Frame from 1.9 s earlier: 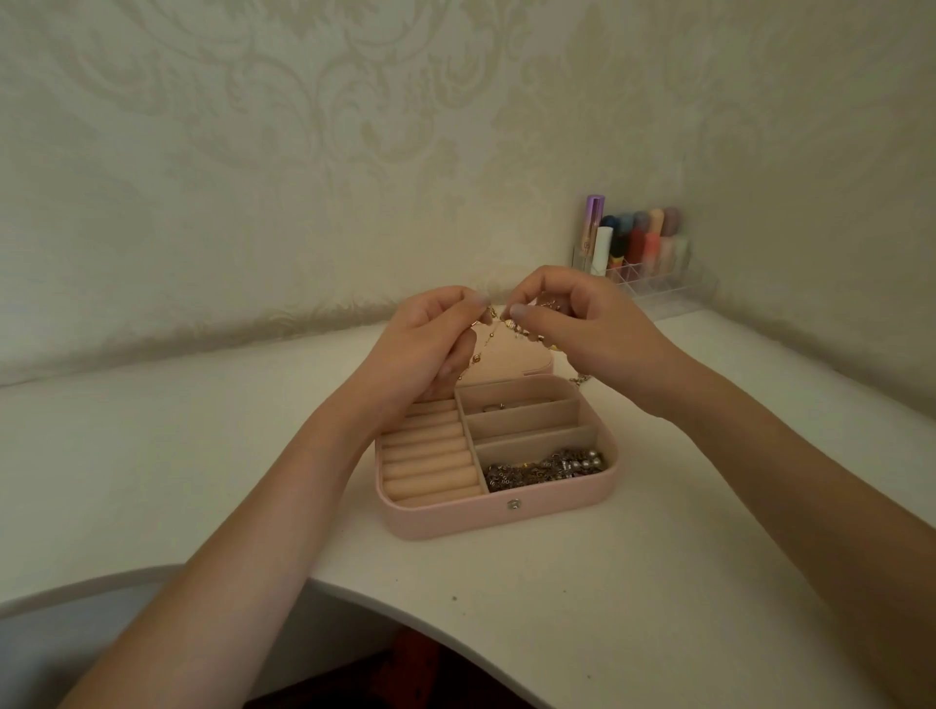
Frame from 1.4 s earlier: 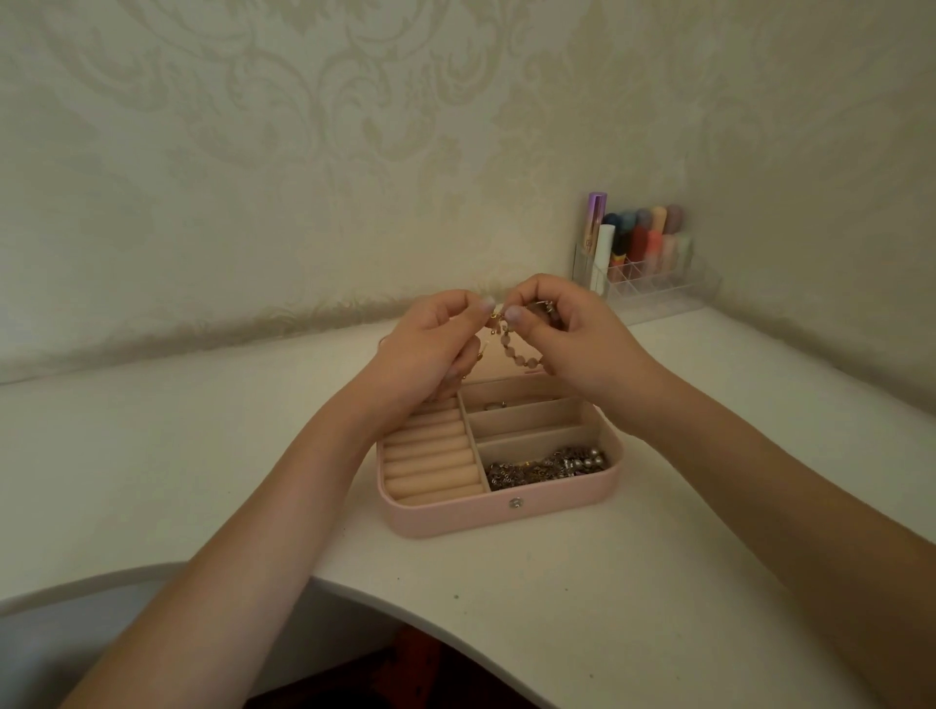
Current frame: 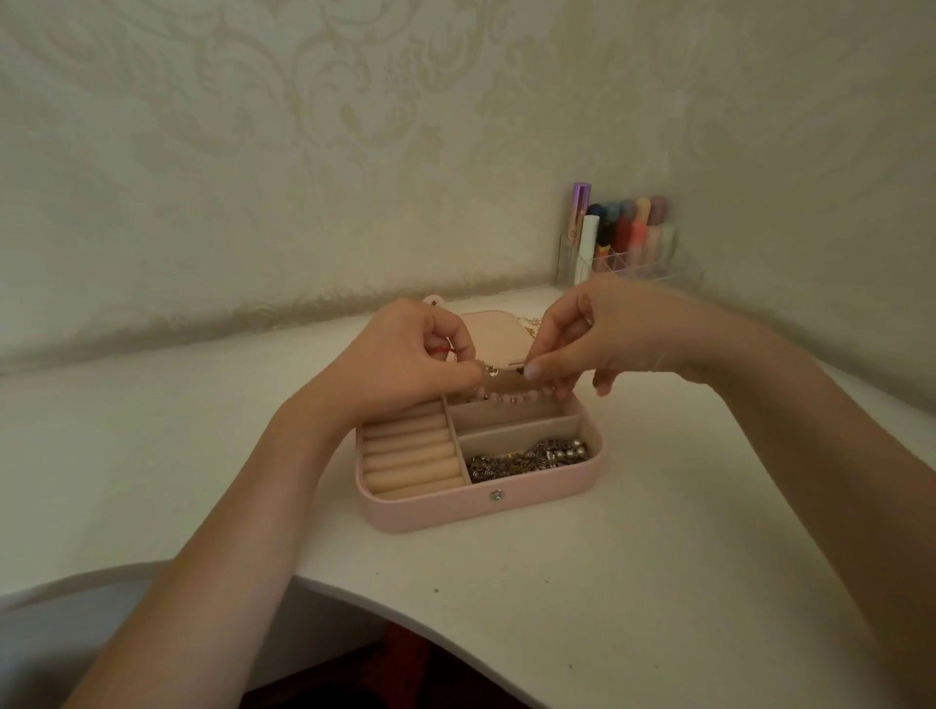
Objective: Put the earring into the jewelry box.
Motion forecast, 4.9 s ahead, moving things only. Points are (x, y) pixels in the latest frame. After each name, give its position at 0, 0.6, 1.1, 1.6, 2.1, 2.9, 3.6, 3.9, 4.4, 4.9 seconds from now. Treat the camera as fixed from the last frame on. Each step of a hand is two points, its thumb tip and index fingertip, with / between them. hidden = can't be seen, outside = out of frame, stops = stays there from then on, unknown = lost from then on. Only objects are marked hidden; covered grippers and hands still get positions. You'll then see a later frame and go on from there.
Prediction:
pink bead bracelet: (506, 386) (490, 416) (505, 399) (516, 408) (536, 413) stops
red cord charm bracelet: (449, 349) (447, 362) (456, 350) (452, 372) (461, 336) (504, 365) (520, 408) (517, 411) (529, 417) (494, 422)
left hand: (482, 372)/(468, 377) (487, 392)/(486, 392) (488, 368)/(472, 374) (477, 398)/(473, 400) (467, 337)/(516, 316) (477, 357)/(493, 334) (514, 417)/(515, 395) (514, 416)/(518, 391) (519, 417)/(518, 411) (505, 380)/(499, 390)
right hand: (521, 378)/(528, 373) (493, 410)/(501, 402) (506, 383)/(519, 389) (536, 412)/(549, 401) (491, 354)/(480, 338) (532, 350)/(534, 363) (542, 404)/(540, 388) (543, 392)/(545, 387) (543, 394)/(549, 389) (582, 326)/(577, 327)

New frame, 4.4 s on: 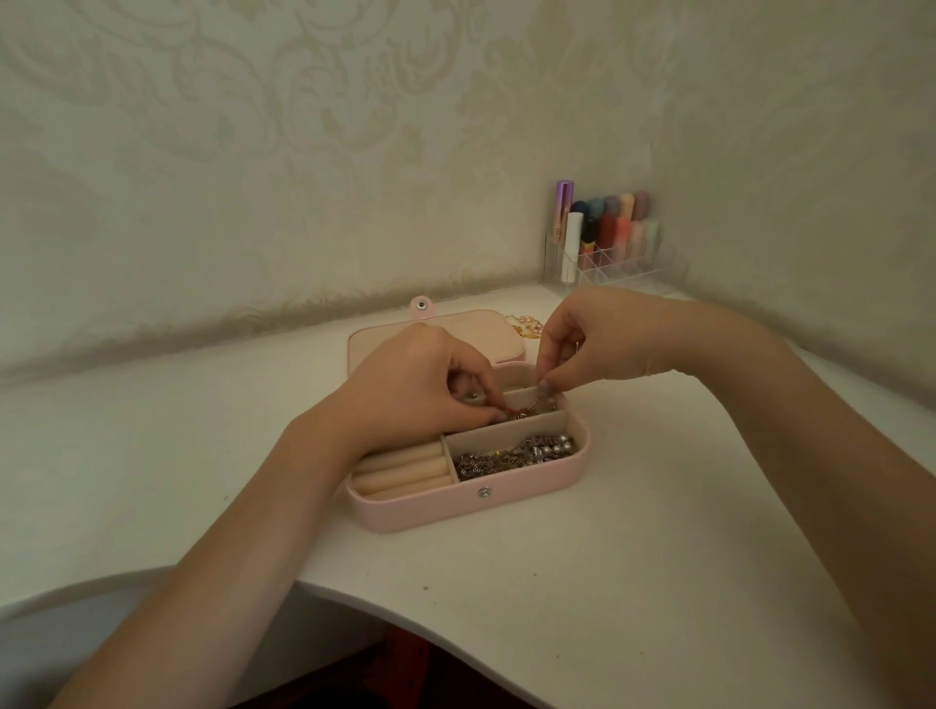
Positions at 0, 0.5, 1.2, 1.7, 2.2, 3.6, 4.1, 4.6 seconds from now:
pink jewelry box: (464, 434) (464, 434) (464, 434) (464, 434) (464, 434) (425, 435) (429, 427) (440, 425)
gold flower dangle earring: hidden hidden hidden hidden hidden hidden (527, 320) (533, 298)
left hand: (506, 414)/(505, 408) (491, 377)/(484, 388) (513, 429)/(501, 422) (507, 335)/(499, 364) (455, 346)/(437, 311) (372, 333)/(364, 315) (416, 345)/(366, 319) (410, 338)/(359, 310)
right hand: (529, 390)/(535, 385) (567, 323)/(563, 323) (534, 426)/(551, 417) (560, 305)/(556, 311) (553, 358)/(546, 355) (542, 331)/(530, 333) (524, 295)/(523, 305) (530, 278)/(529, 285)

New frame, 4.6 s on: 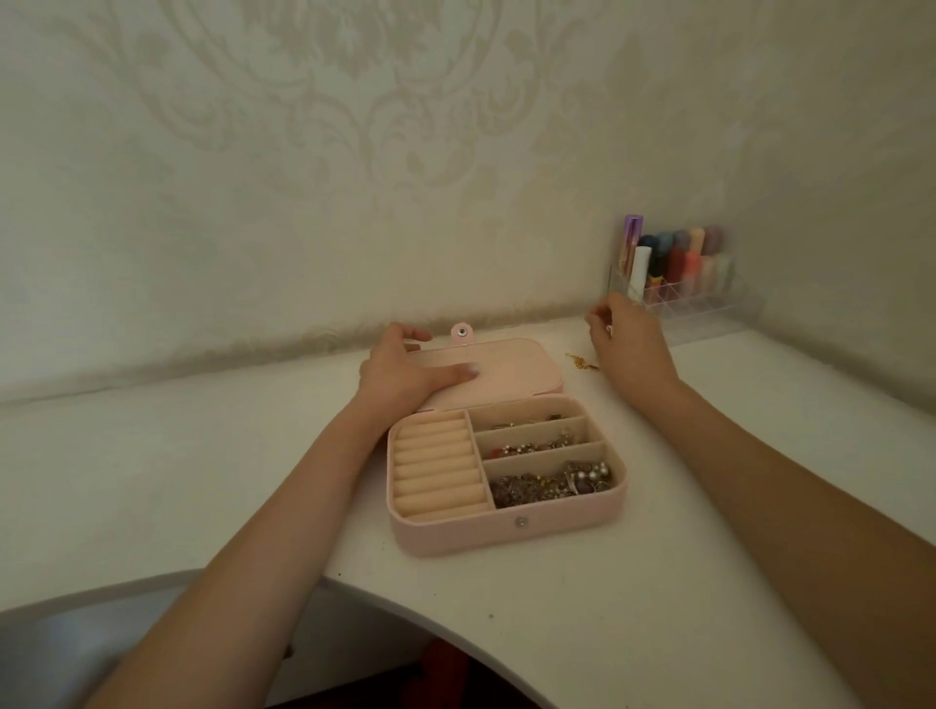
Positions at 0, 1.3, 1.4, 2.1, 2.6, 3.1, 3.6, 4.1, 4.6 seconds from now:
pink jewelry box: (500, 452) (543, 467) stops
gold flower dangle earring: (597, 330) (511, 359) (509, 361) (504, 368) (501, 420) (504, 384) (498, 388) (503, 399) (499, 403)
left hand: (475, 365)/(428, 335) (515, 375)/(495, 354) (517, 376)/(500, 354) (473, 354)/(471, 355) (480, 414)/(481, 411) (494, 420)/(490, 397) (481, 410)/(474, 387) (478, 400)/(484, 396) (475, 401)/(475, 398)
right hand: (595, 311)/(592, 317) (516, 348)/(516, 356) (515, 348)/(515, 355) (508, 373)/(508, 364) (510, 406)/(491, 410) (515, 370)/(499, 368) (508, 384)/(494, 374) (509, 397)/(511, 393) (506, 394)/(504, 386)

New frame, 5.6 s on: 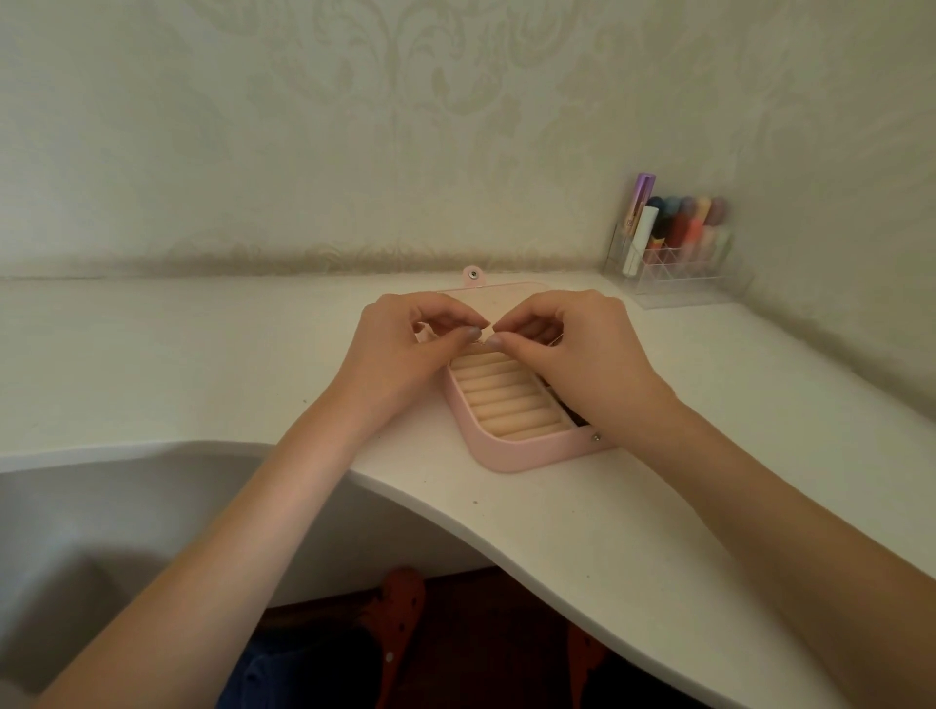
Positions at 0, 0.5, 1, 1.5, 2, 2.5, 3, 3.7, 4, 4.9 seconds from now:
gold flower dangle earring: (488, 335) (483, 352) (485, 338) (499, 314) (498, 313) (501, 322) (509, 327) (492, 351) (489, 358) (483, 368)
left hand: (476, 332)/(488, 326) (475, 342)/(487, 328) (469, 339)/(489, 326) (475, 323)/(484, 320) (471, 323)/(463, 319) (477, 307)/(479, 300) (484, 315)/(488, 309) (474, 343)/(478, 341) (476, 347)/(480, 349) (470, 354)/(471, 342)
right hand: (486, 336)/(491, 332) (478, 357)/(490, 353) (482, 343)/(490, 336) (495, 327)/(495, 305) (508, 309)/(493, 298) (490, 333)/(487, 314) (494, 342)/(510, 318) (487, 356)/(486, 342) (485, 364)/(486, 351) (480, 390)/(468, 341)

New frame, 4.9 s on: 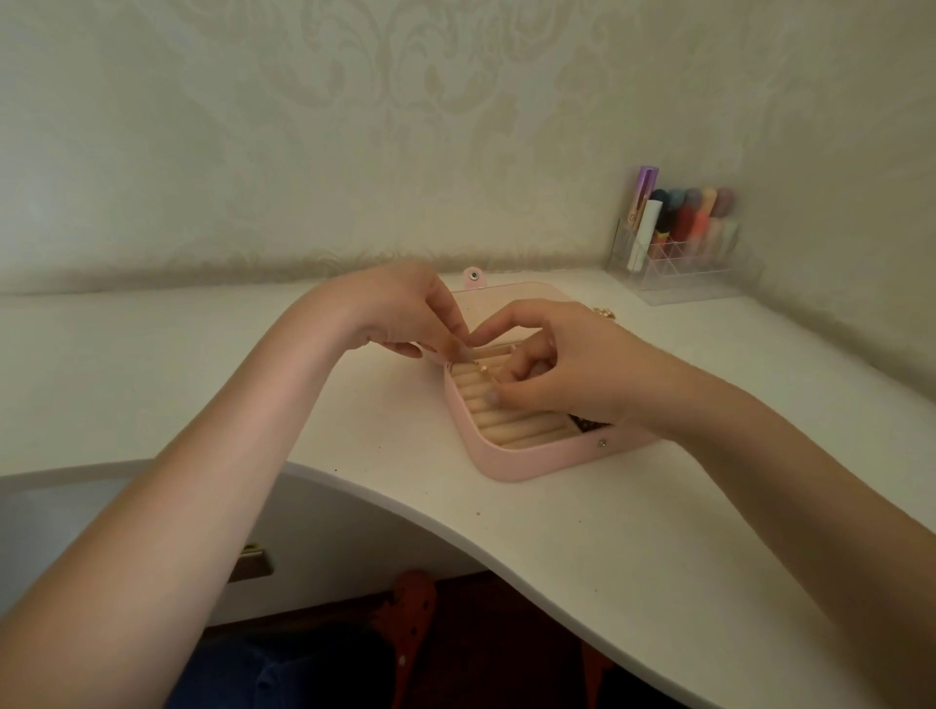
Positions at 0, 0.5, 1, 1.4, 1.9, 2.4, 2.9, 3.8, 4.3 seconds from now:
gold flower dangle earring: (484, 373) (489, 380) (489, 380) (483, 363) (503, 350) (485, 355) (481, 359) (488, 366) (500, 379)
left hand: (471, 358)/(472, 347) (468, 364)/(468, 342) (468, 362)/(474, 353) (472, 370)/(478, 360) (466, 339)/(471, 345) (459, 340)/(462, 343) (459, 330)/(467, 344) (451, 360)/(476, 346) (460, 364)/(477, 345)
right hand: (481, 397)/(467, 347) (640, 293)/(627, 301) (496, 313)/(520, 313) (489, 362)/(486, 363) (506, 338)/(499, 335) (495, 345)/(481, 346) (495, 350)/(475, 350) (501, 371)/(466, 360) (516, 402)/(491, 380)

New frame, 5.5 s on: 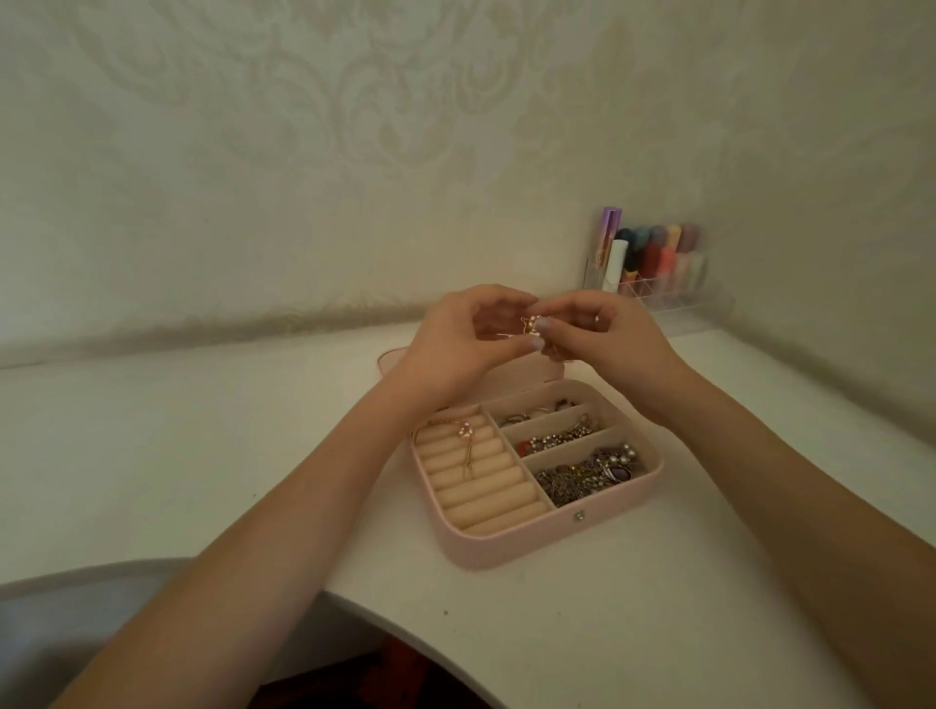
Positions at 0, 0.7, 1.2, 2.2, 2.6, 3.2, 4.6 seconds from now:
gold flower dangle earring: (532, 325) (537, 317) (521, 305) (496, 398) (487, 409) (489, 420) (486, 429)
left hand: (536, 344)/(535, 305) (518, 318)/(526, 304) (496, 309)/(502, 298) (474, 404)/(473, 399) (476, 411)/(481, 395) (459, 422)/(469, 398) (431, 349)/(428, 352)
right hand: (540, 325)/(528, 312) (540, 318)/(536, 311) (527, 310)/(519, 288) (503, 408)/(480, 387) (493, 422)/(464, 401) (499, 447)/(469, 428) (590, 330)/(585, 337)

